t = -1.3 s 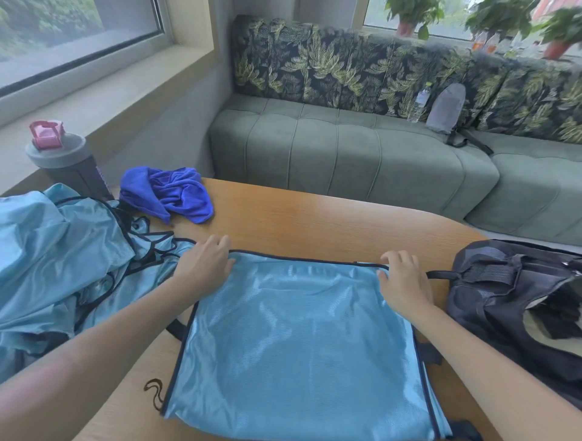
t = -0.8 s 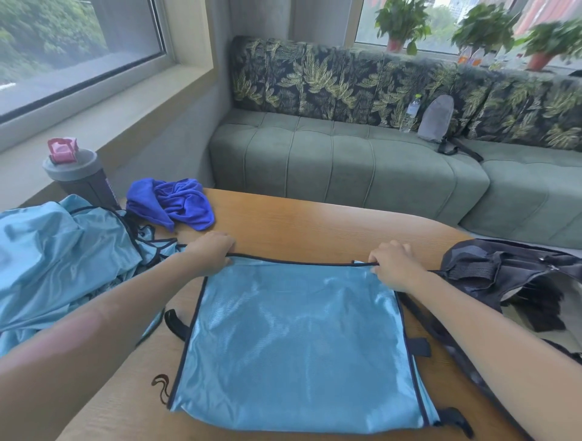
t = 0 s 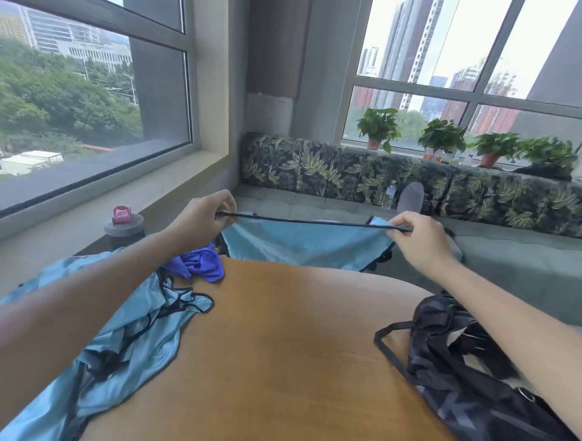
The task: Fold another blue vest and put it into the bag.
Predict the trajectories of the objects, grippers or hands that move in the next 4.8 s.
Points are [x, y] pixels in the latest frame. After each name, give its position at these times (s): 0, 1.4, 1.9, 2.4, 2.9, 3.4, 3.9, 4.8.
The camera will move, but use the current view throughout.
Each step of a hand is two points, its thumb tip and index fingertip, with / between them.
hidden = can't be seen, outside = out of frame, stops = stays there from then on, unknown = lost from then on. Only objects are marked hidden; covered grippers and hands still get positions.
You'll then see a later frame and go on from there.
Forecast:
light blue vest with black trim: [305, 244] [287, 391] [285, 393] [287, 391] [286, 392] [287, 391] [290, 388] [277, 374]
left hand: [229, 220]/[228, 215] [327, 336]/[333, 317] [334, 339]/[340, 320] [335, 338]/[340, 318] [335, 339]/[340, 319] [335, 339]/[340, 319] [334, 339]/[339, 319] [228, 329]/[234, 325]
right hand: [390, 230]/[388, 230] [362, 314]/[356, 313] [358, 322]/[357, 325] [362, 321]/[362, 324] [368, 324]/[366, 323] [364, 321]/[368, 322] [351, 352]/[354, 330] [357, 416]/[354, 406]

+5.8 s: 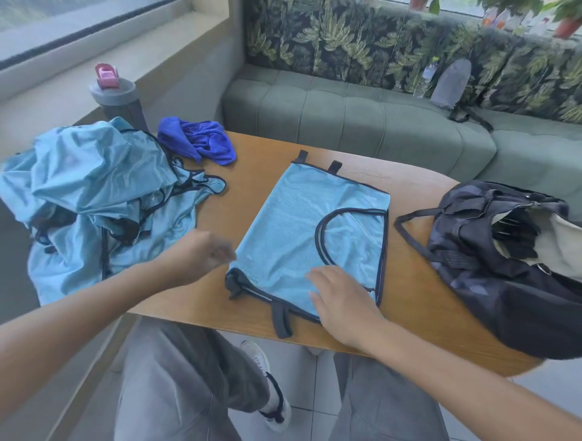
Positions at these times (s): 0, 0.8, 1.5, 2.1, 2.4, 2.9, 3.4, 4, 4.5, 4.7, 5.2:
light blue vest with black trim: [314, 238] [318, 259] [314, 266] [322, 279] [329, 288] [330, 298] [326, 270] [319, 274] [305, 300] [303, 284] [302, 279]
left hand: [226, 259]/[230, 262] [226, 337]/[240, 321] [229, 342]/[249, 328] [247, 347]/[246, 343] [261, 307]/[274, 300] [258, 261]/[261, 272] [271, 213]/[269, 222] [285, 277]/[260, 255] [269, 260]/[273, 228] [281, 237]/[279, 202] [254, 315]/[270, 277]
right hand: [314, 291]/[308, 276] [351, 348]/[356, 303] [355, 354]/[359, 308] [417, 354]/[393, 339] [422, 336]/[420, 327] [424, 289]/[421, 301] [388, 233]/[391, 244] [308, 258]/[294, 247] [302, 253]/[298, 229] [313, 245]/[318, 222] [320, 258]/[322, 232]

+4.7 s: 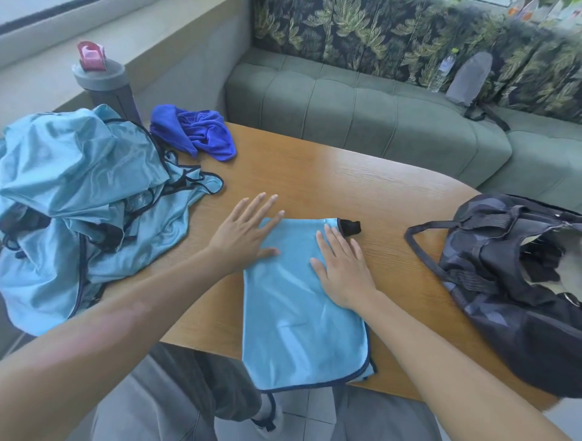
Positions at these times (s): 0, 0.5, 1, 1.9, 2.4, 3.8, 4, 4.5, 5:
light blue vest with black trim: [302, 300] [301, 299] [302, 299] [309, 295] [306, 280] [303, 265] [305, 264] [312, 262] [319, 266]
left hand: [280, 247]/[280, 208] [247, 339]/[266, 296] [242, 356]/[278, 314] [273, 264]/[260, 292] [264, 246]/[264, 254] [260, 264]/[273, 256] [277, 265]/[293, 249] [300, 268]/[313, 241] [306, 269]/[308, 238]
right hand: [315, 257]/[322, 231] [323, 276]/[326, 244] [335, 384]/[329, 318] [346, 330]/[344, 320] [329, 307]/[354, 261] [317, 296]/[329, 263] [339, 291]/[344, 257] [333, 289]/[323, 260] [376, 309]/[365, 268]

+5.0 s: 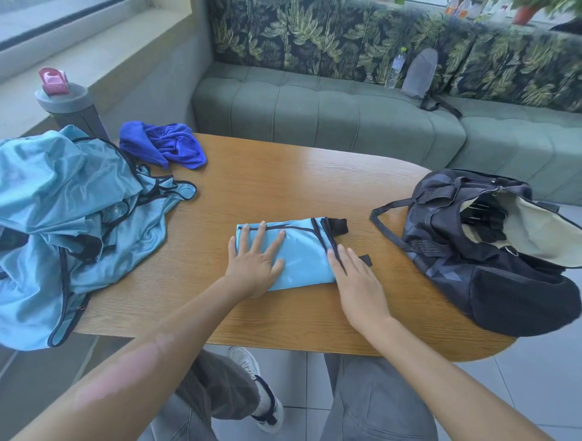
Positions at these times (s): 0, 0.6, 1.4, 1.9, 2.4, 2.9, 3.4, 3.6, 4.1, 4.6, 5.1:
light blue vest with black trim: [293, 253] [293, 270] [289, 292] [288, 285] [287, 269] [294, 269] [293, 272] [290, 274] [301, 270] [400, 284] [466, 277]
left hand: [281, 257]/[281, 228] [257, 266]/[243, 264] [256, 355]/[276, 306] [269, 307]/[270, 305] [259, 252]/[254, 266] [274, 260]/[291, 239] [293, 260]/[288, 238] [291, 267]/[281, 248] [293, 265]/[288, 255] [379, 284]/[382, 288] [449, 215]/[431, 237]
right hand: [349, 285]/[335, 249] [345, 293]/[334, 278] [316, 356]/[319, 305] [324, 328]/[319, 309] [317, 254]/[321, 264] [314, 250]/[327, 235] [308, 255]/[317, 229] [328, 251]/[333, 229] [348, 279]/[336, 297] [416, 269]/[392, 271] [501, 273]/[485, 259]

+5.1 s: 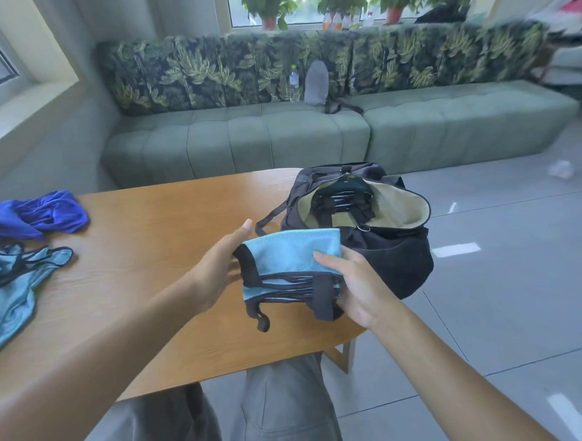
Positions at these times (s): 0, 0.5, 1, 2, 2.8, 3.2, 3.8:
light blue vest with black trim: [291, 268] [339, 256] [340, 226] [358, 220] [349, 202] [345, 177] [333, 188]
black duffel bag: [359, 223] [359, 223] [359, 223] [359, 223] [344, 247] stops
left hand: [250, 219]/[263, 239] [319, 245]/[326, 247] [337, 242]/[316, 217] [358, 233]/[337, 206] [322, 163]/[342, 162] [333, 161]/[355, 159] [330, 154]/[353, 154]
right hand: [316, 256]/[307, 246] [360, 242]/[350, 239] [414, 213]/[355, 221] [375, 217]/[364, 221] [360, 198]/[359, 202] [352, 176]/[352, 174] [341, 177]/[342, 178]

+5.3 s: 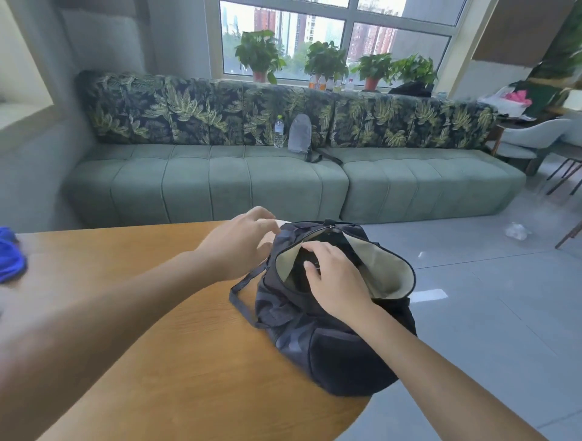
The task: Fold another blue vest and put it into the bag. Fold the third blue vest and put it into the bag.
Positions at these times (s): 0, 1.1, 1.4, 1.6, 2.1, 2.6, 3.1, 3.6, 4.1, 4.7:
light blue vest with black trim: hidden outside outside outside outside outside outside [68, 295] [116, 344] [103, 347]
left hand: [272, 239]/[280, 230] outside outside outside outside outside outside outside [77, 358]/[59, 333] outside
right hand: [309, 261]/[304, 245] outside outside outside outside [84, 344]/[77, 347] [69, 375]/[68, 371] [42, 158]/[65, 152] [151, 368]/[162, 350] [210, 278]/[194, 280]

